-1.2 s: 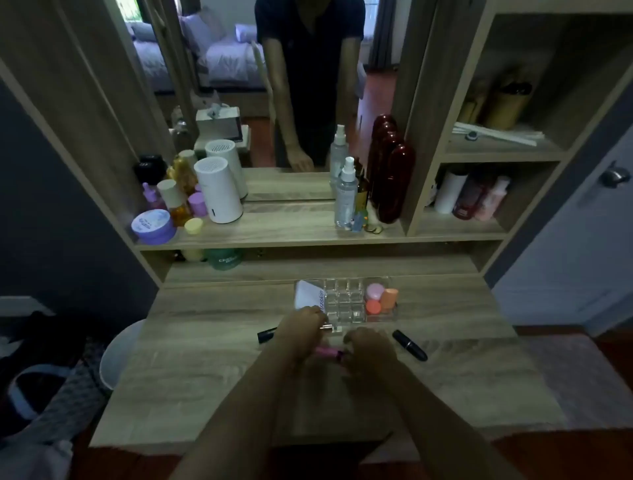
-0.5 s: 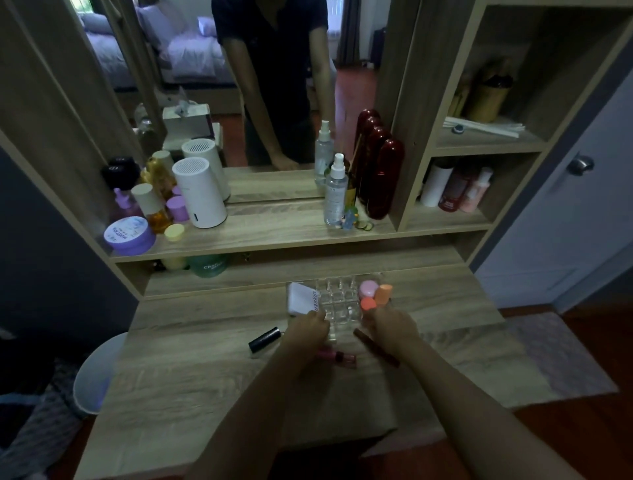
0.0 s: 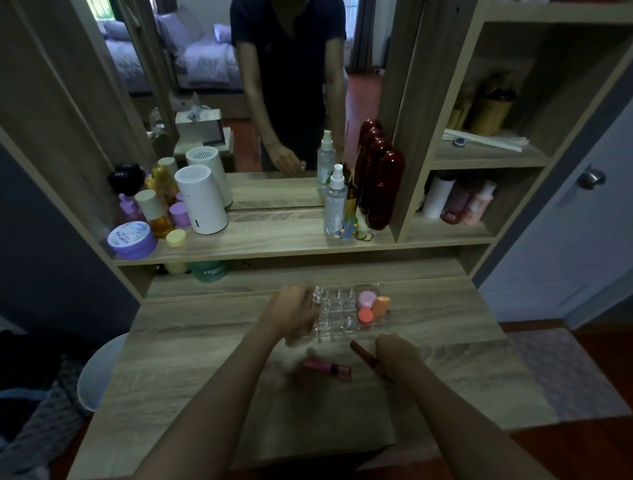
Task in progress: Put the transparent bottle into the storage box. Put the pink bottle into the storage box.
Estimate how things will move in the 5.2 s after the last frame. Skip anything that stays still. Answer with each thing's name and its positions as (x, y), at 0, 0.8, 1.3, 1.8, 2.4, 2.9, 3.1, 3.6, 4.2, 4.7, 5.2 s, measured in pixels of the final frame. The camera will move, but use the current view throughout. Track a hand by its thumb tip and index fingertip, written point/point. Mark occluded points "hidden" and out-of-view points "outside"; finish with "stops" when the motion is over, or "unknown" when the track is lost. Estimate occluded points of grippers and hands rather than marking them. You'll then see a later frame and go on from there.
clear lip gloss bottle with silver cap: (300, 336) (312, 269) (320, 271) (319, 279) stops
brown lip gloss tube: (365, 354) (353, 316) (341, 286) (334, 287) (335, 292) (336, 287) stops
pink lip gloss bottle: (326, 368) (326, 368) (326, 368) (326, 368) (326, 368) (326, 368) (326, 368) (319, 360) (362, 277) (347, 289) (347, 295)
black bottle with silver cap: (260, 347) (260, 347) (260, 347) (260, 347) (260, 347) (260, 347) (260, 347) (260, 347) (265, 342) (292, 350) (307, 340)
left hand: (317, 306)/(314, 301) (310, 270)/(313, 263) (319, 271)/(320, 263) (318, 282)/(321, 273) (320, 288)/(320, 279) (325, 280)/(320, 269) (293, 266)/(296, 263) (262, 334)/(259, 325) (265, 351)/(264, 342) (294, 362)/(296, 348) (306, 345)/(304, 335)
right hand: (373, 362)/(380, 349) (352, 317)/(362, 308) (345, 282)/(347, 274) (339, 275)/(335, 267) (337, 284)/(335, 280) (334, 279)/(331, 262) (330, 291)/(330, 287) (332, 370)/(328, 352) (371, 281)/(370, 271) (354, 284)/(351, 278) (349, 289)/(345, 281)

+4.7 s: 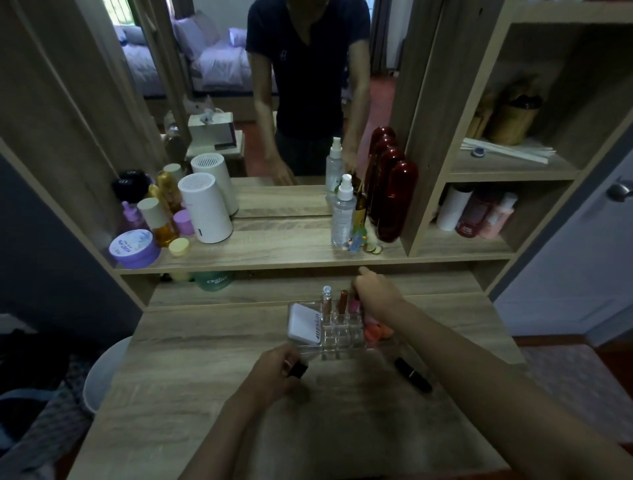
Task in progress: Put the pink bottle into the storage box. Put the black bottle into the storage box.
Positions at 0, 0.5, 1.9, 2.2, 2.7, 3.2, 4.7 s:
black bottle with silver cap: (295, 368) (311, 357) (323, 310) (327, 312) (325, 314) (330, 319) (328, 320)
rounded black mascara tube: (413, 375) (413, 375) (366, 332) (348, 305) (345, 313) (343, 320) (343, 312)
left hand: (296, 382)/(299, 366) (309, 363)/(307, 352) (326, 317)/(322, 304) (325, 322)/(326, 306) (321, 322)/(324, 308) (326, 326)/(332, 317) (324, 323)/(324, 316)
right hand: (362, 300)/(358, 293) (356, 304)/(352, 295) (369, 325)/(365, 323) (352, 301)/(346, 297) (345, 310)/(343, 306) (347, 315)/(343, 309) (346, 290)/(343, 287)

